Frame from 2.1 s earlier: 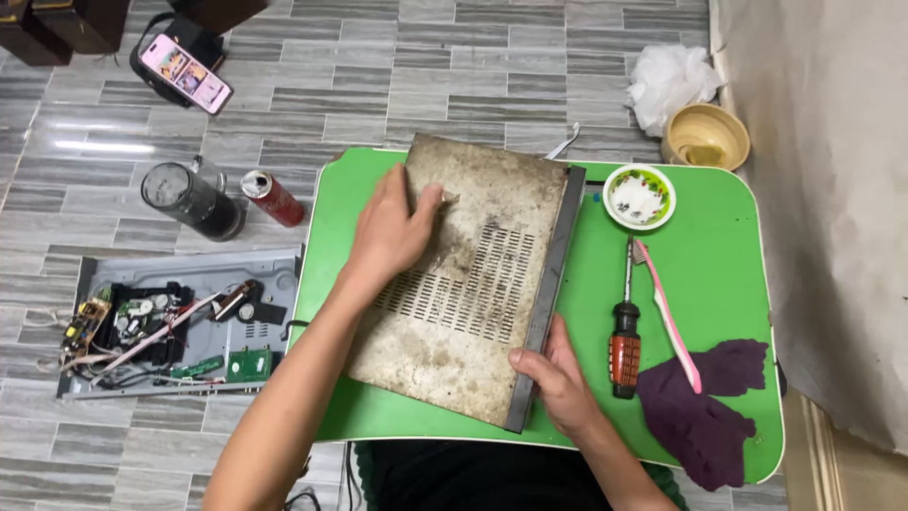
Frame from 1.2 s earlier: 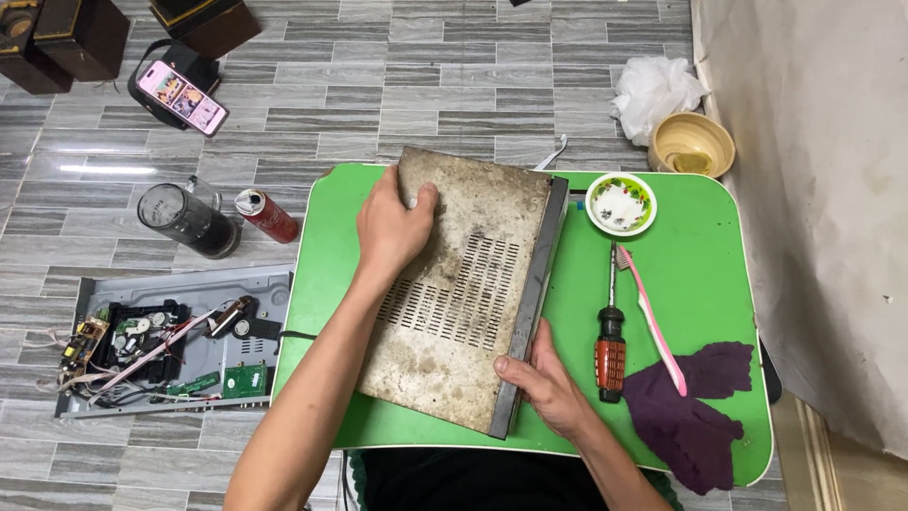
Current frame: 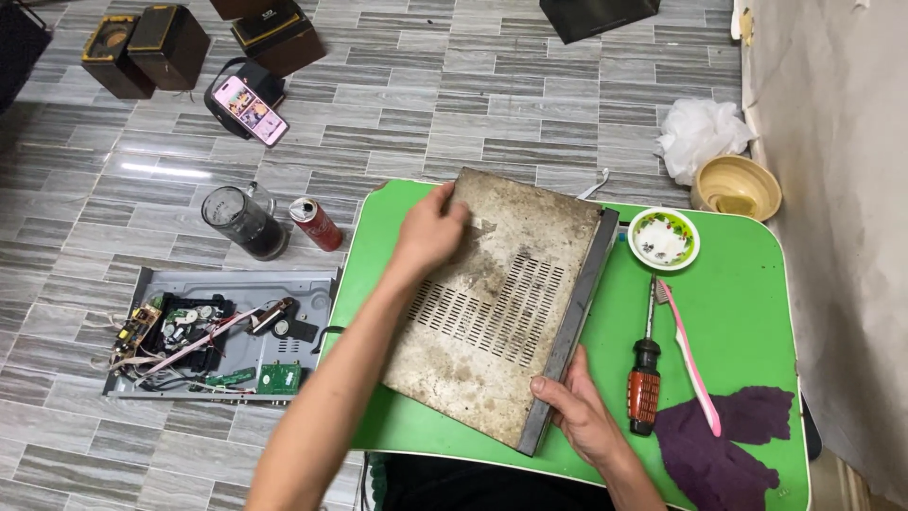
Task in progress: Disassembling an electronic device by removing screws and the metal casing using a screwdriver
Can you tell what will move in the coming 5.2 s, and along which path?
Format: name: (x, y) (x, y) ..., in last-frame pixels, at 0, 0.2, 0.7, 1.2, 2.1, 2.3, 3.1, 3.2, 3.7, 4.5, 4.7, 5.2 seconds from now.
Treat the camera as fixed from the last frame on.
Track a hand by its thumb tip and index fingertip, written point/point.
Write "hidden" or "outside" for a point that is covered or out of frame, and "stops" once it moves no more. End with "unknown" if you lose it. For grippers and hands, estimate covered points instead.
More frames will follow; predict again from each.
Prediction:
dirty metal receiver box with vents: (499, 309) (494, 311) (491, 329) (508, 338) (498, 345) (499, 345) (441, 345) (435, 345) (435, 322) (449, 302) (449, 302) (458, 302)
left hand: (459, 209)/(448, 186) (441, 211)/(449, 201) (429, 262)/(439, 249) (482, 369)/(434, 308) (515, 394)/(429, 259) (499, 368)/(426, 258) unknown
right hand: (538, 389)/(546, 332) (543, 391)/(550, 337) (565, 420)/(558, 355) (590, 386)/(567, 370) (576, 395)/(547, 390) (573, 393)/(547, 391) (505, 330)/(540, 231) (472, 322)/(499, 208) (553, 382)/(570, 304) (534, 422)/(583, 335) (546, 411)/(583, 315) (570, 309)/(570, 215)

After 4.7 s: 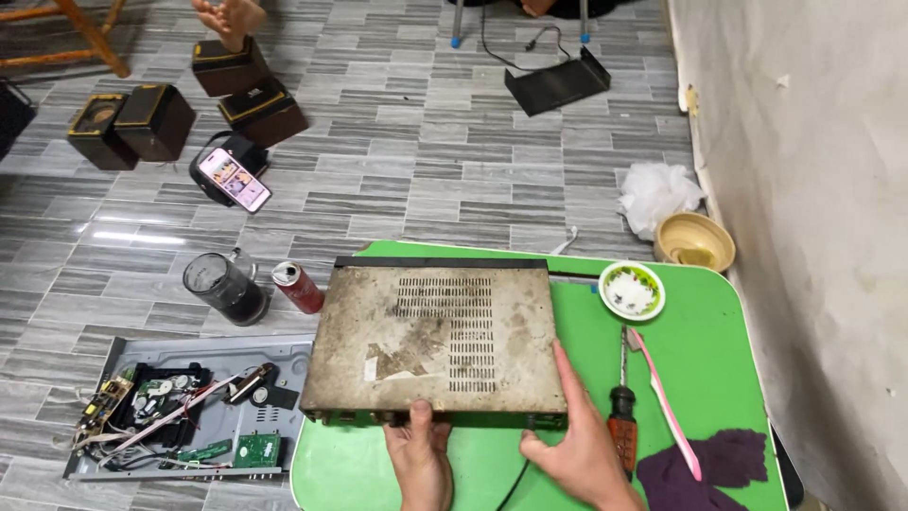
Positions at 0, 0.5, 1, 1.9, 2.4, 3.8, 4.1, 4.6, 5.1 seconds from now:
dirty metal receiver box with vents: (436, 338) (443, 339) (443, 344) (442, 338) (447, 348) (448, 349) (450, 351) (452, 347) (449, 359)
left hand: (421, 408)/(414, 392) (431, 411)/(426, 406) (430, 414)/(425, 407) (434, 413)/(429, 416) (445, 441)/(435, 427) (477, 469)/(472, 436) (473, 466)/(467, 435) (472, 463)/(463, 440) (476, 460)/(482, 435)
right hand: (532, 440)/(561, 344) (546, 326)/(541, 245) (525, 241)/(527, 187) (527, 415)/(555, 357) (543, 336)/(574, 255) (517, 397)/(538, 315) (516, 289)/(520, 216) (483, 352)/(489, 253) (475, 328)/(483, 228)

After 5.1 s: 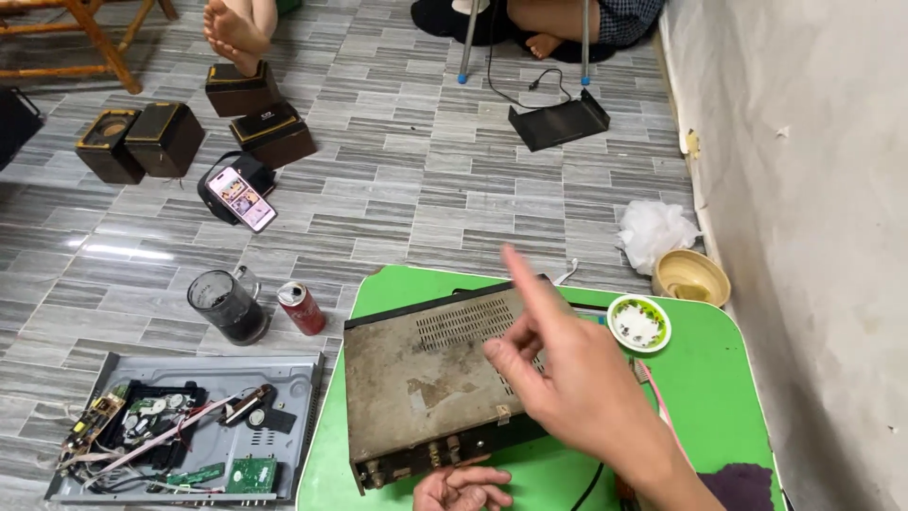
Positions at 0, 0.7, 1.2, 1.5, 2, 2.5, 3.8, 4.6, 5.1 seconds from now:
dirty metal receiver box with vents: (454, 380) (490, 357) (495, 350) (518, 365) (510, 363) (508, 381) (513, 355) (532, 343) (492, 368)
left hand: (481, 487)/(487, 460) (500, 488)/(491, 462) (502, 484)/(489, 439) (413, 466)/(376, 436) (435, 440)/(380, 372) (425, 439)/(386, 391) (429, 433)/(377, 373) unknown
right hand: (498, 356)/(508, 256) (519, 431)/(498, 368) (534, 413)/(506, 350) (553, 413)/(522, 341) (537, 390)/(497, 314) (480, 441)/(457, 304) (461, 420)/(481, 358) (473, 351)/(491, 345) (504, 406)/(524, 421)

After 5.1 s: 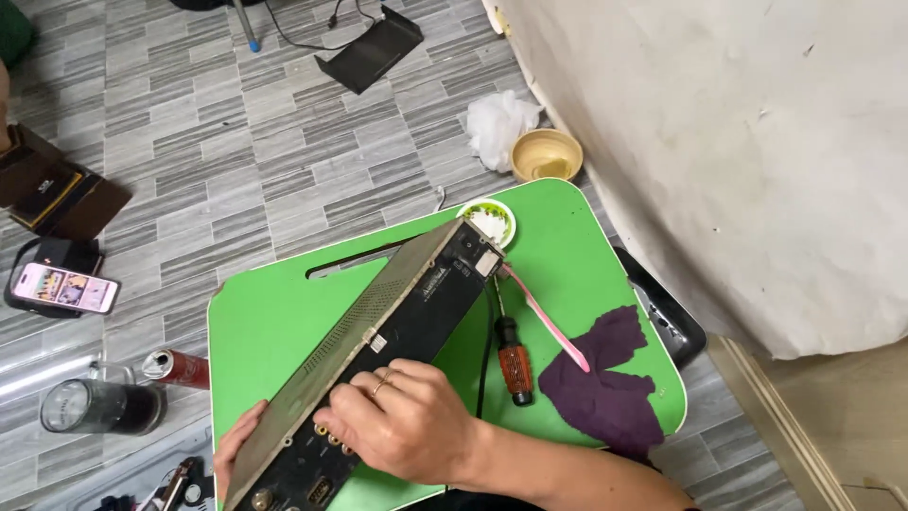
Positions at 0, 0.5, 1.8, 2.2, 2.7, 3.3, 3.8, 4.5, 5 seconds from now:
dirty metal receiver box with vents: (366, 355) (355, 378) (364, 352) (361, 347) (350, 362) (332, 377) (331, 374) (343, 382) (355, 361)
left hand: (266, 461)/(257, 428) (269, 458)/(231, 429) (253, 411)/(223, 363) (215, 404)/(200, 361) (204, 395)/(202, 368) (197, 395)/(203, 365) (197, 392)/(203, 365) (189, 409)/(192, 380) (205, 397)/(230, 394)
right hand: (321, 407)/(349, 411) (460, 286)/(457, 219) (480, 323)/(473, 290) (492, 343)/(479, 281) (475, 361)/(476, 297) outside/(254, 480) outside/(249, 489) (299, 393)/(291, 294) (426, 292)/(436, 271)

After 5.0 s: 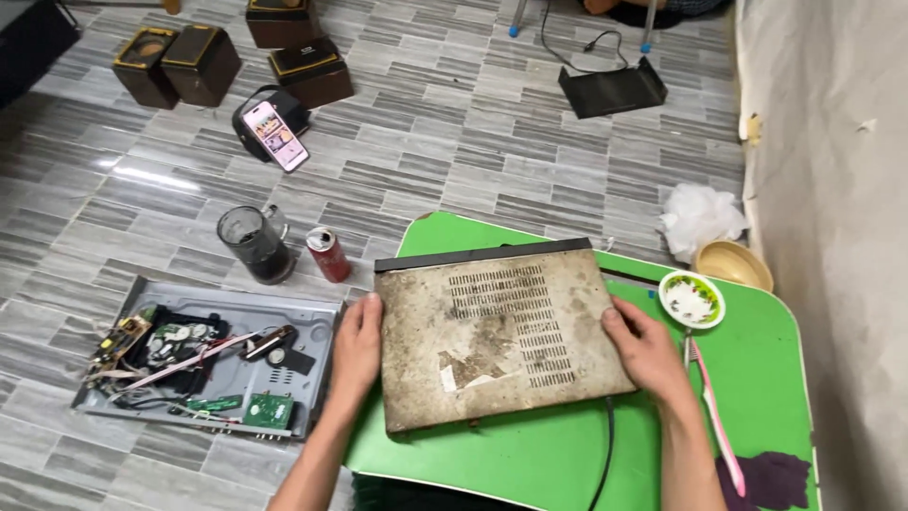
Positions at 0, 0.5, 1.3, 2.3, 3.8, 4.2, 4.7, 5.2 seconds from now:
dirty metal receiver box with vents: (499, 336) (496, 335) (497, 339) (501, 340) (503, 335) (500, 333) (490, 351) (497, 356)
left hand: (376, 293)/(377, 300) (381, 288)/(383, 294) (373, 290)/(383, 261) (373, 293)/(381, 261) (378, 292)/(383, 255) (374, 294)/(381, 263) (364, 318)/(362, 298) (363, 322)/(363, 311)
right hand: (598, 316)/(604, 301) (593, 320)/(601, 301) (428, 432)/(433, 372) (428, 431)/(424, 406) (430, 425)/(443, 418) (430, 430)/(443, 413) (573, 402)/(618, 335) (591, 401)/(641, 334)

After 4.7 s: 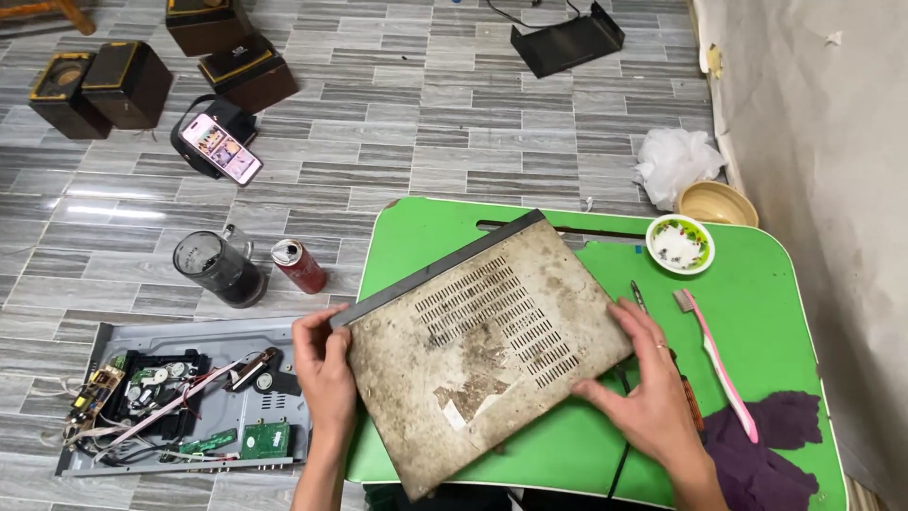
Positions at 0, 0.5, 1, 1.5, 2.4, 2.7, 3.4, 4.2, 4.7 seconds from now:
dirty metal receiver box with vents: (480, 348) (488, 351) (486, 337) (487, 337) (486, 332) (486, 325) (489, 327) (475, 327) (480, 326)
left hand: (342, 334)/(337, 313) (340, 339)/(339, 327) (339, 343)/(336, 336) (341, 360)/(338, 349) (485, 483)/(381, 394) (480, 480)/(374, 394) (475, 481)/(392, 406) (327, 350)/(335, 317) (327, 348)/(337, 319)
right hand: (574, 387)/(611, 310) (593, 381)/(635, 304) (593, 346)/(627, 276) (594, 340)/(628, 271) (596, 336)/(624, 275) (602, 326)/(624, 276) (615, 317)/(625, 280) (481, 492)/(481, 463) (458, 483)/(470, 480)

